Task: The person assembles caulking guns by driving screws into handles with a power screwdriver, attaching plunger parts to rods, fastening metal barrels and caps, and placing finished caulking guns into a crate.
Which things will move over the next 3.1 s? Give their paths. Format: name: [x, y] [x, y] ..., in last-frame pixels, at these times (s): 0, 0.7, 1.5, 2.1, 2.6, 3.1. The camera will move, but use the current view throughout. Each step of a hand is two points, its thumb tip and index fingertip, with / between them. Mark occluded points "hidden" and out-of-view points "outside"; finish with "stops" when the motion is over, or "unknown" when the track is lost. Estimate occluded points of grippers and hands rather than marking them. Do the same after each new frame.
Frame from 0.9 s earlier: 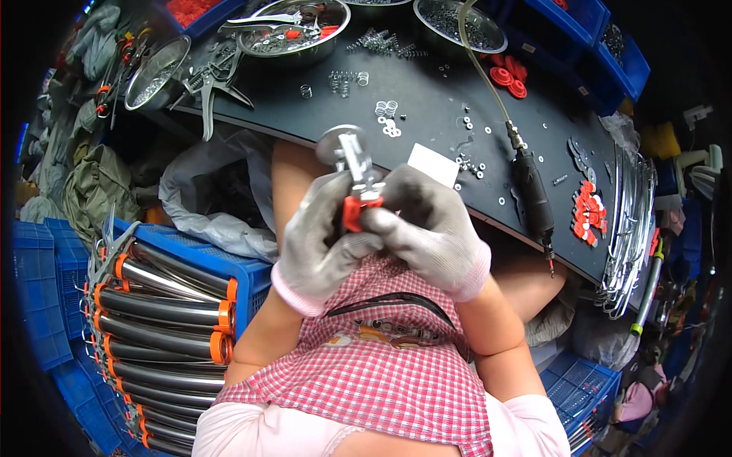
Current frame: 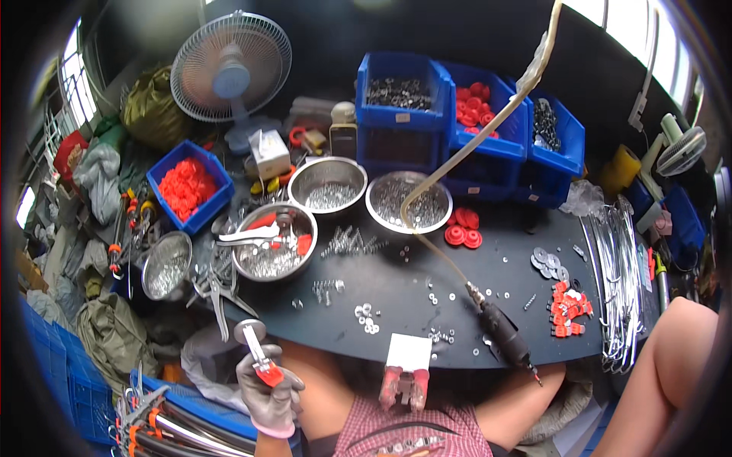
metal caulking gun handle with disc and orange cap: [258, 353] [243, 347] [246, 343] [243, 342] [221, 349] [249, 382]
handful of small black metal parts: hidden hidden hidden [406, 89] [474, 143] [366, 271]
left hand: [284, 386]/[260, 356] [274, 366]/[254, 339] [273, 357]/[254, 340] [269, 357]/[251, 342] [255, 368]/[232, 342] [290, 407]/[258, 371]
right hand: [606, 189]/[593, 175] [468, 90]/[458, 83] [396, 109]/[409, 99] [398, 91]/[409, 81] [463, 121]/[461, 137] [367, 275]/[371, 265]

